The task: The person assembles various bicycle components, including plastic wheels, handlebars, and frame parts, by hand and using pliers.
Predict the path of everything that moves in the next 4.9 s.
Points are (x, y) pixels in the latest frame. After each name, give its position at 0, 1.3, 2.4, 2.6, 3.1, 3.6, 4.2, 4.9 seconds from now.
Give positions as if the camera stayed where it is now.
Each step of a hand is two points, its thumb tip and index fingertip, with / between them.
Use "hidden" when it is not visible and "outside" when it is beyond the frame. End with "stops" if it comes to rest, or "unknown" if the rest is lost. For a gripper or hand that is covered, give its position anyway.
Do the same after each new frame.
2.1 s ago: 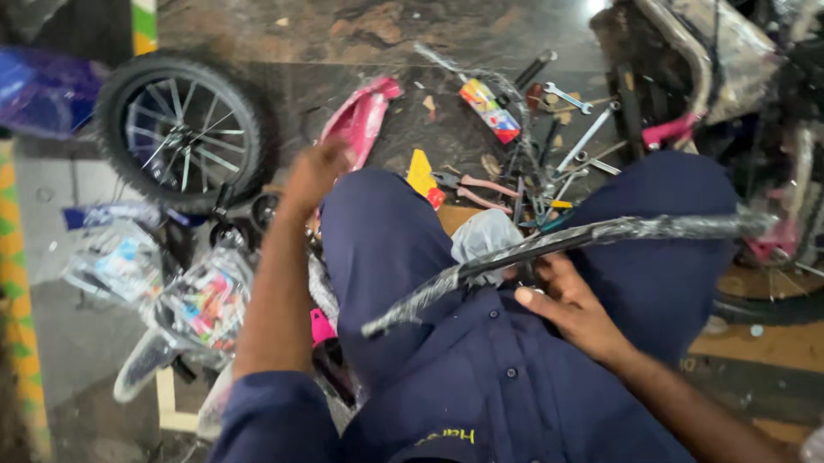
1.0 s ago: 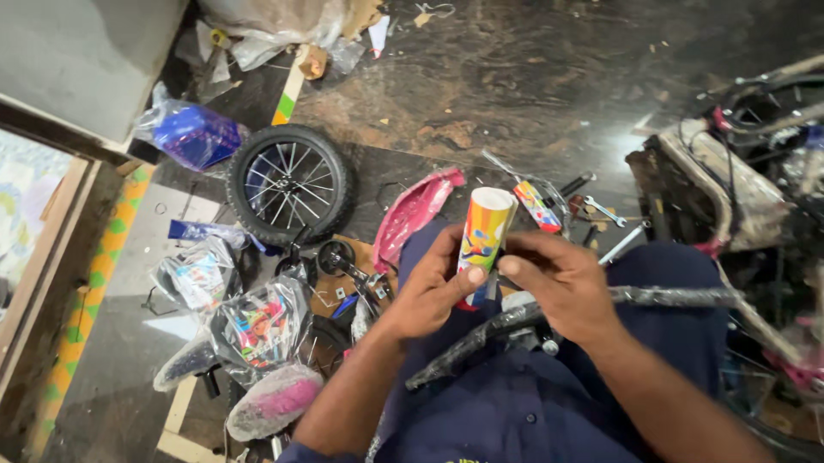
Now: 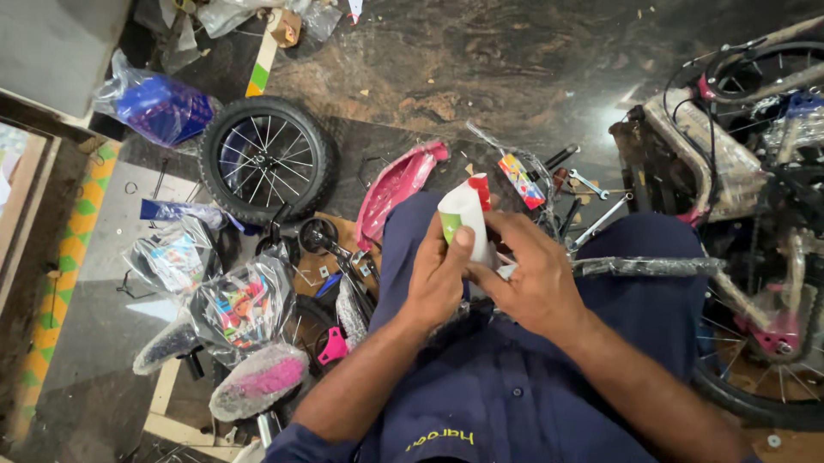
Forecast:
black handlebar wrapped in clear plastic: (579, 268) (579, 268) (544, 301) (541, 299) (536, 281) (534, 303) (649, 289) (649, 289)
colorful cartoon handlebar pad cover: (469, 225) (502, 324) (508, 315) (505, 314) (501, 306) (499, 321) (522, 302) (523, 300)
left hand: (461, 234)/(475, 206) (496, 319)/(477, 290) (494, 322)/(479, 306) (492, 324)/(478, 308) (490, 318)/(477, 305) (487, 327)/(477, 297) (488, 293)/(505, 238) (497, 348)/(505, 345)
right hand: (471, 266)/(487, 216) (559, 339)/(552, 306) (558, 297)/(576, 291) (556, 290)/(572, 283) (547, 274)/(562, 249) (542, 324)/(543, 284) (541, 314)/(552, 268) (593, 294)/(590, 289)

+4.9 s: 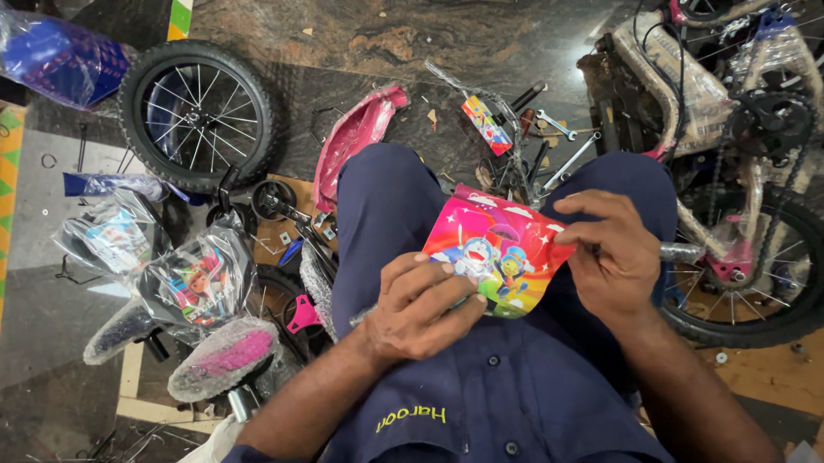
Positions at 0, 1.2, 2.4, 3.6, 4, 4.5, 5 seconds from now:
black handlebar wrapped in clear plastic: (667, 252) (508, 260) (510, 255) (506, 257) (564, 234) (507, 252) (499, 253)
colorful cartoon handlebar pad cover: (497, 252) (499, 218) (497, 235) (501, 247) (507, 250) (505, 245) (495, 245)
left hand: (472, 304)/(481, 302) (460, 200)/(462, 192) (466, 212)/(470, 192) (499, 251)/(494, 220) (495, 229)/(499, 204) (484, 235)/(489, 217) (485, 236)/(482, 232)
right hand: (571, 238)/(567, 234) (537, 307)/(539, 283) (523, 297)/(518, 250) (511, 267)/(502, 266) (528, 282)/(518, 279) (513, 277)/(507, 262) (513, 267)/(500, 248)

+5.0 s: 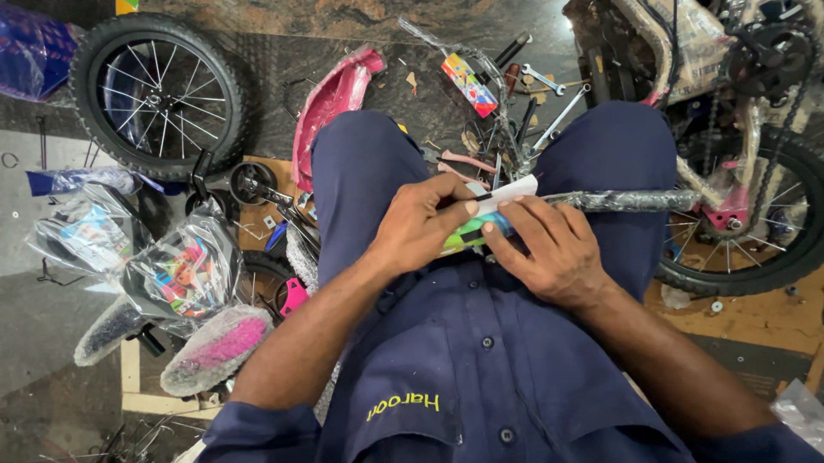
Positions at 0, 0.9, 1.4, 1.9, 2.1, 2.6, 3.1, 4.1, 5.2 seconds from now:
black handlebar wrapped in clear plastic: (487, 228) (486, 231) (481, 228) (498, 213) (495, 214) (431, 218) (430, 226) (430, 224) (423, 223)
colorful cartoon handlebar pad cover: (483, 219) (484, 227) (478, 224) (509, 206) (452, 241) hidden hidden hidden hidden
left hand: (472, 210)/(469, 206) (460, 271)/(467, 238) (441, 265)/(460, 238) (547, 213)/(539, 160) (566, 219)/(553, 201) (487, 219)/(470, 199) (479, 229)/(465, 211) (478, 221)/(463, 192) (475, 217)/(460, 183)
right hand: (502, 241)/(488, 222) (488, 245)/(484, 230) (488, 250)/(482, 238) (614, 212)/(636, 178) (629, 200)/(671, 158) (586, 155)/(570, 139) (563, 167)/(554, 154) (568, 157)/(595, 129) (561, 165)/(564, 155)

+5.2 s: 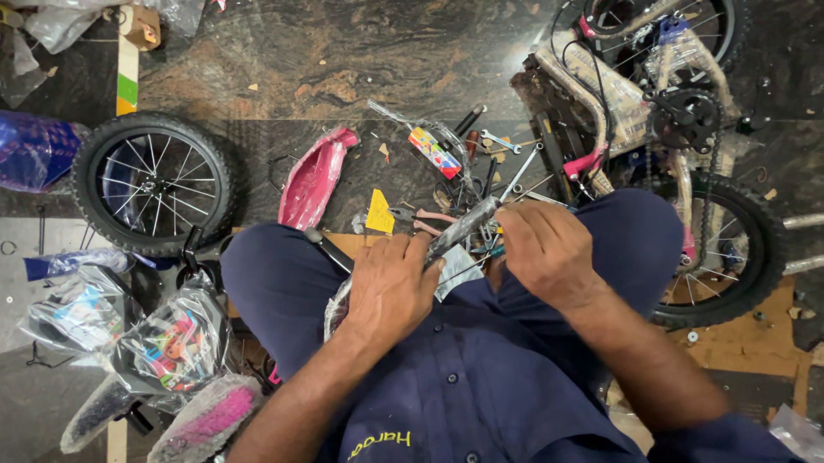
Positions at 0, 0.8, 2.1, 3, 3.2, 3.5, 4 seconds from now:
black handlebar wrapped in clear plastic: (393, 273) (386, 271) (388, 298) (401, 295) (405, 294) (395, 284) (391, 278)
left hand: (441, 266)/(426, 237) (436, 263)/(420, 233) (435, 285)/(435, 253) (454, 297)/(447, 262) (460, 297)/(455, 263) (446, 279)/(439, 251) (441, 263)/(429, 234)
right hand: (506, 217)/(504, 209) (497, 220)/(497, 209) (495, 238)/(486, 223) (499, 246)/(495, 236) (492, 244)/(506, 242) (449, 274)/(456, 267) (471, 245)/(468, 220)

